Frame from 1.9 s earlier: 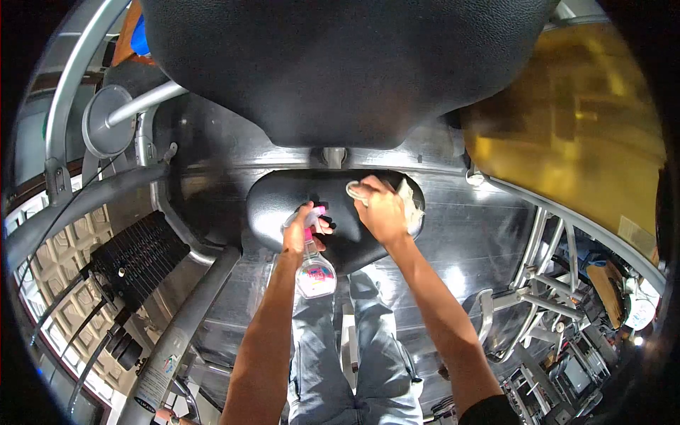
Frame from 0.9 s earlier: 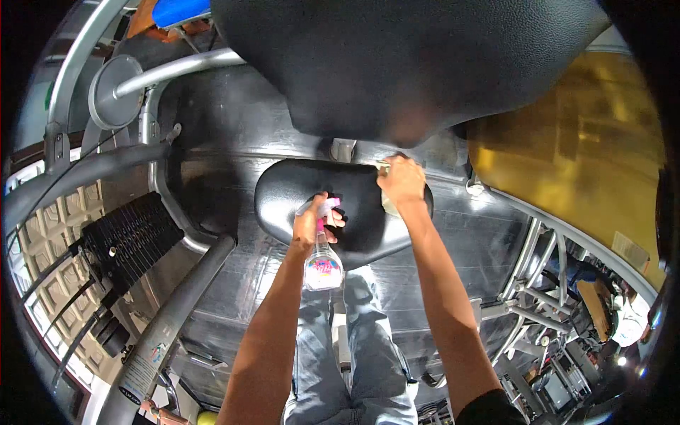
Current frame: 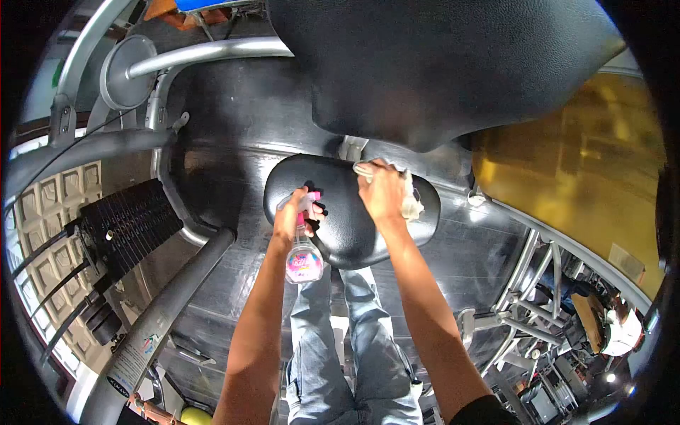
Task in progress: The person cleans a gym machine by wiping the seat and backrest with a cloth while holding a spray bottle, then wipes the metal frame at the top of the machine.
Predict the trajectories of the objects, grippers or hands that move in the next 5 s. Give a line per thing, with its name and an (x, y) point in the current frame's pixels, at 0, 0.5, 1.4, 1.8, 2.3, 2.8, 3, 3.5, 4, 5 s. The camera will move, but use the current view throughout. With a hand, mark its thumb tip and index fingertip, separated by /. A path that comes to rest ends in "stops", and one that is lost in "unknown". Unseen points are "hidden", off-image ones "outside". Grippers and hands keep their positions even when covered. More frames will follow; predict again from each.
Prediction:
clear spray bottle with pink nozzle: (304, 246) (304, 245) (303, 245) (304, 245) (304, 244) (306, 246) (305, 244) (303, 245) (288, 249) (247, 248)
cream cleaning cloth: (403, 192) (406, 185) (384, 187) (383, 176) (364, 187) (348, 176) (354, 179) (324, 167) (344, 172) (335, 168)
left hand: (304, 185)/(318, 196) (302, 183)/(317, 199) (304, 184)/(316, 195) (303, 185)/(317, 196) (305, 184)/(318, 197) (303, 186)/(319, 197) (304, 186)/(318, 198) (305, 186)/(320, 198) (270, 199)/(290, 203) (247, 213)/(255, 215)
right hand: (364, 174)/(362, 165) (373, 175)/(371, 164) (349, 188)/(340, 176) (347, 168)/(345, 160) (356, 179)/(350, 170) (332, 175)/(323, 170) (347, 164)/(346, 155) (316, 169)/(306, 166) (302, 180)/(291, 175) (308, 174)/(303, 169)

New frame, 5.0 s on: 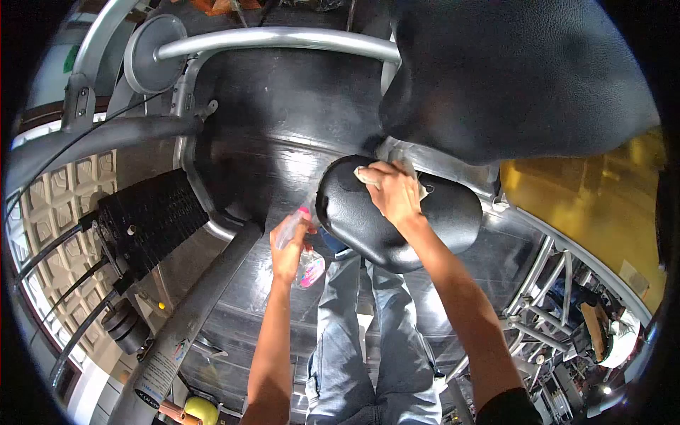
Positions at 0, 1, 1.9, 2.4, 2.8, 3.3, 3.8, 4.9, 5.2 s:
clear spray bottle with pink nozzle: (303, 252) (300, 266) (291, 266) (301, 270) (302, 276) (314, 277) (349, 268) (384, 271) (385, 273)
cream cleaning cloth: (396, 174) (364, 170) (367, 171) (377, 174) (387, 185) (402, 200) (418, 214) (456, 223) (477, 217)
left hand: (305, 215)/(312, 217) (305, 241)/(305, 245) (289, 242)/(293, 246) (303, 245)/(305, 248) (303, 252)/(306, 254) (318, 253)/(319, 256) (358, 240)/(360, 241) (402, 237)/(403, 237) (403, 236)/(404, 235)
right hand: (368, 179)/(363, 173) (323, 177)/(318, 173) (342, 189)/(329, 184) (346, 184)/(333, 178) (367, 206)/(352, 201) (378, 225)/(367, 217) (393, 233)/(381, 226) (431, 243)/(423, 234) (442, 214)/(438, 207)

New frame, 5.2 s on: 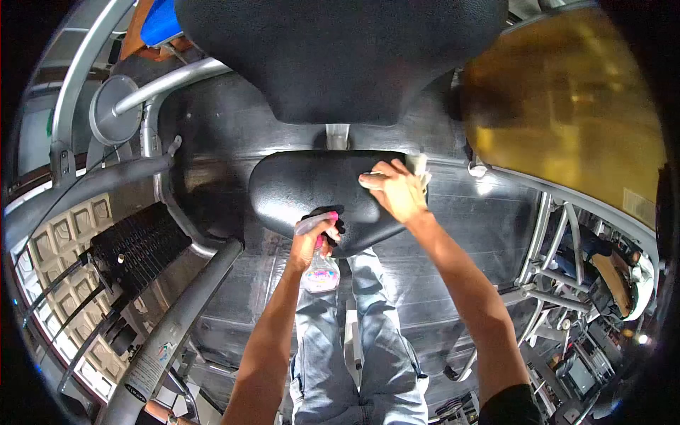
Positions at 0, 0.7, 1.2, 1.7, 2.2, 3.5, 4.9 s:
clear spray bottle with pink nozzle: (321, 258) (353, 262) (355, 256) (357, 257) (357, 255) (357, 255) (344, 263)
cream cleaning cloth: (412, 180) (417, 190) (424, 184) (429, 192) (427, 216) (400, 250) (403, 243)
left hand: (330, 217)/(337, 217) (373, 219)/(374, 219) (370, 210)/(371, 211) (372, 209)/(371, 211) (374, 208)/(373, 214) (371, 209)/(373, 216) (356, 219)/(357, 221)
right hand: (371, 186)/(364, 180) (388, 208)/(380, 200) (402, 187)/(398, 175) (414, 193)/(411, 179) (421, 214)/(421, 198) (416, 225)/(412, 228) (398, 245)/(402, 234)

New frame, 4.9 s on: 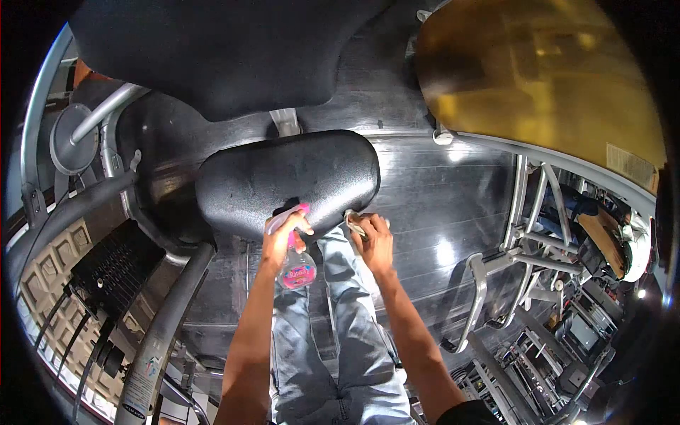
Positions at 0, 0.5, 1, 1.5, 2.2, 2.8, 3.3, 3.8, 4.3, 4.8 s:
clear spray bottle with pink nozzle: (295, 255) (286, 257) (285, 256) (286, 257) (280, 275) (262, 283) (261, 291) (251, 294) (243, 296) (236, 297)
cream cleaning cloth: (359, 225) (370, 189) (373, 200) (341, 228) (337, 230) (326, 226) (317, 214) (312, 204) (300, 200) (292, 216)
left hand: (299, 208)/(305, 209) (294, 210)/(302, 215) (293, 209)/(303, 212) (289, 212)/(300, 215) (264, 242)/(279, 250) (252, 252)/(263, 257) (255, 258)/(265, 260) (243, 259)/(254, 260) (238, 263)/(247, 264) (230, 266)/(239, 271)
right hand: (355, 228)/(356, 216) (364, 184)/(370, 176) (353, 213)/(356, 202) (334, 233)/(333, 221) (329, 230)/(333, 223) (315, 229)/(316, 215) (300, 214)/(304, 207) (294, 200)/(300, 191) (286, 192)/(291, 183) (280, 215)/(283, 202)

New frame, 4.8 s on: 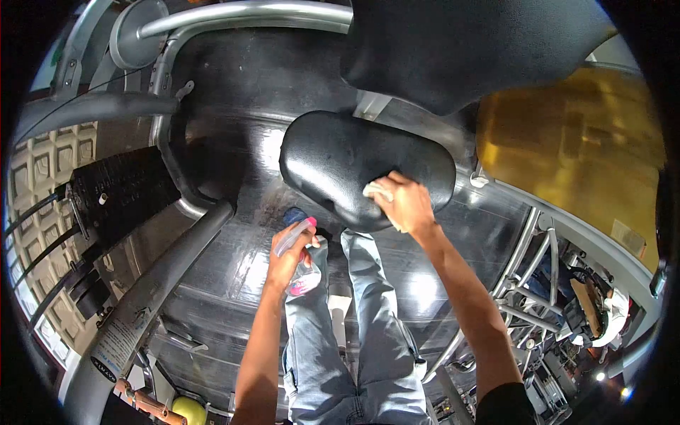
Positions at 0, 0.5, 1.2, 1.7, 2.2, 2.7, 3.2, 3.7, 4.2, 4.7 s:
clear spray bottle with pink nozzle: (302, 262) (289, 259) (286, 260) (279, 256) (275, 266) (275, 270) (273, 274) (271, 273) (277, 271) (286, 269)
cream cleaning cloth: (384, 199) (396, 199) (362, 178) (383, 181) (371, 178) (358, 170) (333, 167) (337, 175) (371, 193) (411, 219)
left hand: (310, 226)/(314, 235) (298, 227)/(303, 229) (296, 226)/(299, 233) (284, 223)/(290, 227) (278, 231)/(284, 239) (273, 233)/(281, 241) (269, 236)/(277, 244) (267, 236)/(275, 246) (277, 235)/(284, 243) (285, 231)/(293, 241)
right hand: (374, 194)/(377, 184) (352, 203)/(353, 192) (345, 166)/(349, 157) (325, 172)/(325, 163) (314, 193)/(316, 185) (306, 191)/(303, 185) (287, 189)/(289, 187) (288, 186)/(290, 186) (316, 201)/(321, 200) (378, 238)/(374, 234)

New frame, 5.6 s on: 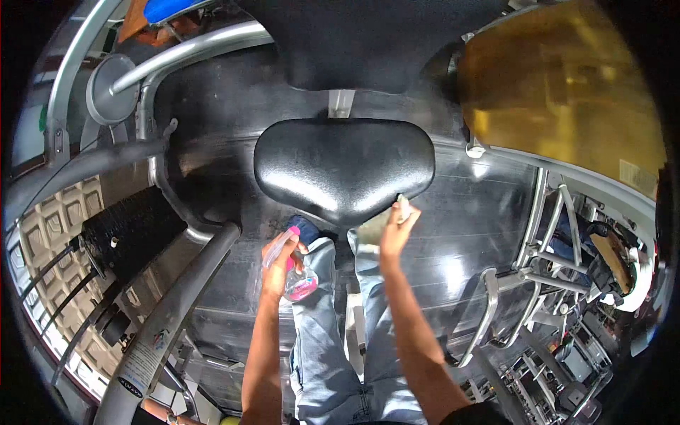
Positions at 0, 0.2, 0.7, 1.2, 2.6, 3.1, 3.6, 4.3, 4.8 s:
clear spray bottle with pink nozzle: (294, 269) (294, 267) (297, 268) (299, 335) hidden hidden hidden hidden hidden
cream cleaning cloth: (380, 224) (336, 244) (346, 237) (400, 257) hidden hidden hidden hidden hidden
left hand: (293, 232)/(299, 244) (295, 229)/(301, 242) (297, 230)/(303, 242) (289, 287)/(299, 276) unknown
right hand: (399, 202)/(404, 203) (356, 225)/(362, 226) (368, 221)/(370, 223) (428, 226)/(421, 206) unknown

